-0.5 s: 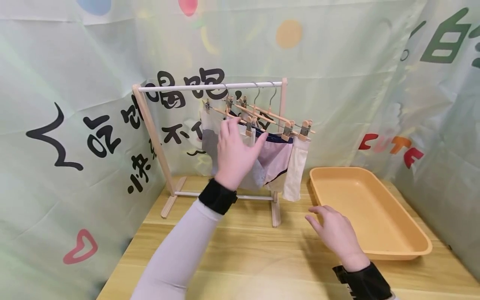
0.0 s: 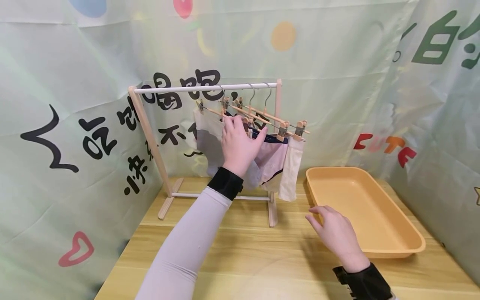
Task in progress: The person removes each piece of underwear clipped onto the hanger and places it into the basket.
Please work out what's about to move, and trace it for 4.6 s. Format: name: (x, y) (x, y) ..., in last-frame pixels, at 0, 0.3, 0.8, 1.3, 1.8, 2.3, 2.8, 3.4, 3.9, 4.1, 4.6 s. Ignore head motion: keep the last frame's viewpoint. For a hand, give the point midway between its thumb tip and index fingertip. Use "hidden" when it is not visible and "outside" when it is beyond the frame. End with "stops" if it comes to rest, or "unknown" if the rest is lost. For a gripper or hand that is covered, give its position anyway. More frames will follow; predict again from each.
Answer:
wooden clip hanger: (223, 115) (222, 115) (221, 115) (217, 115) (216, 114) (215, 114) (213, 113) (211, 111) (209, 109) (207, 110) (203, 119)
gray underwear with white waistband: (211, 148) (212, 148) (210, 149) (233, 175) (228, 175) (225, 178) (221, 178) (219, 176) (219, 174) (217, 174) (211, 179)
left hand: (259, 124) (261, 127) (250, 127) (234, 124) (229, 126) (224, 123) (219, 120) (213, 120) (211, 118) (209, 121) (202, 134)

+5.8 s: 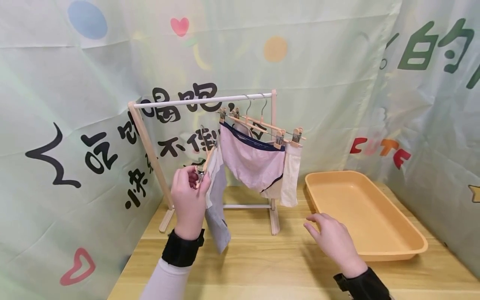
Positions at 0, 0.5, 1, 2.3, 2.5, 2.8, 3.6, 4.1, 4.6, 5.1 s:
wooden clip hanger: (209, 157) (212, 171) (213, 178) (231, 187) (235, 188) (237, 190) (256, 204) (262, 204) stops
gray underwear with white waistband: (216, 203) (221, 211) (220, 216) (227, 223) (229, 224) (231, 226) (247, 237) (254, 238) (265, 240) (267, 243)
left hand: (204, 172) (206, 186) (203, 194) (211, 198) (212, 199) (211, 199) (224, 203) (229, 203) stops
right hand: (311, 223) (310, 222) (308, 220) (308, 218) (307, 217) (306, 216) (309, 204) (310, 204) (316, 204) (314, 205)

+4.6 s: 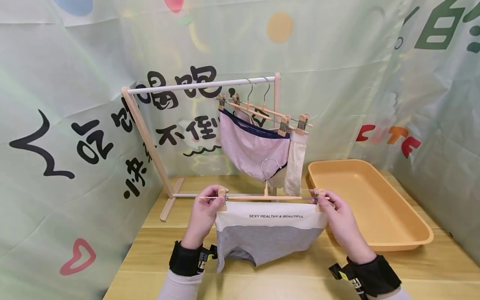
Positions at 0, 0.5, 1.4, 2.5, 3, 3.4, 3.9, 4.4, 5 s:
wooden clip hanger: (266, 197) (265, 198) (261, 202) (260, 205) (260, 205) (257, 208) stops
gray underwear with white waistband: (266, 233) (268, 237) (268, 241) (271, 242) (272, 242) stops
left hand: (229, 195) (230, 197) (228, 204) (231, 205) (240, 196) (269, 212) (269, 214) (263, 212) (265, 216)
right hand: (320, 197) (318, 198) (310, 201) (309, 202) (309, 202) (307, 204) (304, 206) stops

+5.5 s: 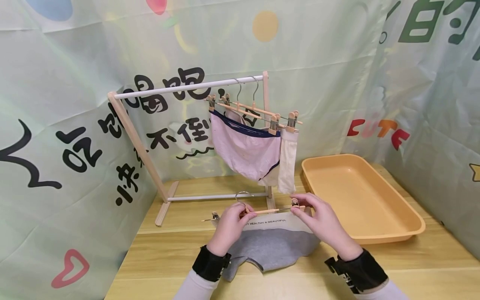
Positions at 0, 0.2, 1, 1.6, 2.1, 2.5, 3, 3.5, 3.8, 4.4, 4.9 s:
gray underwear with white waistband: (269, 242) (269, 243) (269, 243) (266, 246) (266, 247) (265, 247) (264, 247) (262, 247) stops
right hand: (296, 204) (297, 206) (298, 208) (299, 210) (298, 209) (296, 208) (294, 205) (285, 207) (266, 219) (259, 222) (262, 223)

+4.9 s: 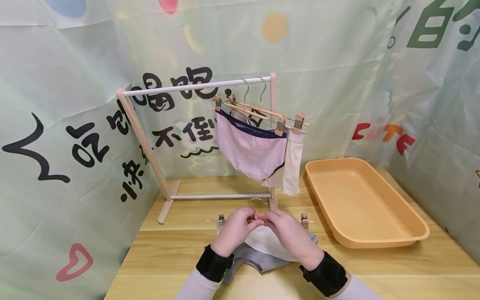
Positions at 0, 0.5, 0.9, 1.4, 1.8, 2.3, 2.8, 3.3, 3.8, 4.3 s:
wooden clip hanger: (258, 217) (261, 214) (264, 213) (266, 212) (268, 210) (270, 210) stops
left hand: (265, 223) (250, 208) (239, 207) (239, 211) (240, 209) (242, 208) (242, 206) stops
right hand: (266, 224) (272, 218) (275, 216) (276, 215) (278, 214) (280, 212) stops

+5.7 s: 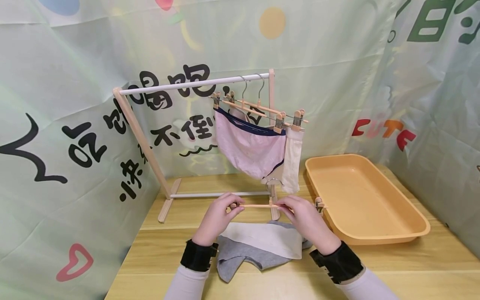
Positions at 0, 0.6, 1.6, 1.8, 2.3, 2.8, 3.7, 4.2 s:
wooden clip hanger: (271, 206) (271, 205) (270, 205) (269, 205) (261, 202) (248, 199) (224, 183) (213, 173)
left hand: (248, 207) (245, 204) (241, 204) (240, 204) (231, 200) (218, 198) (191, 191) (180, 186)
right hand: (281, 209) (282, 208) (282, 207) (284, 203) (294, 195) (296, 194) (293, 197) (292, 198)

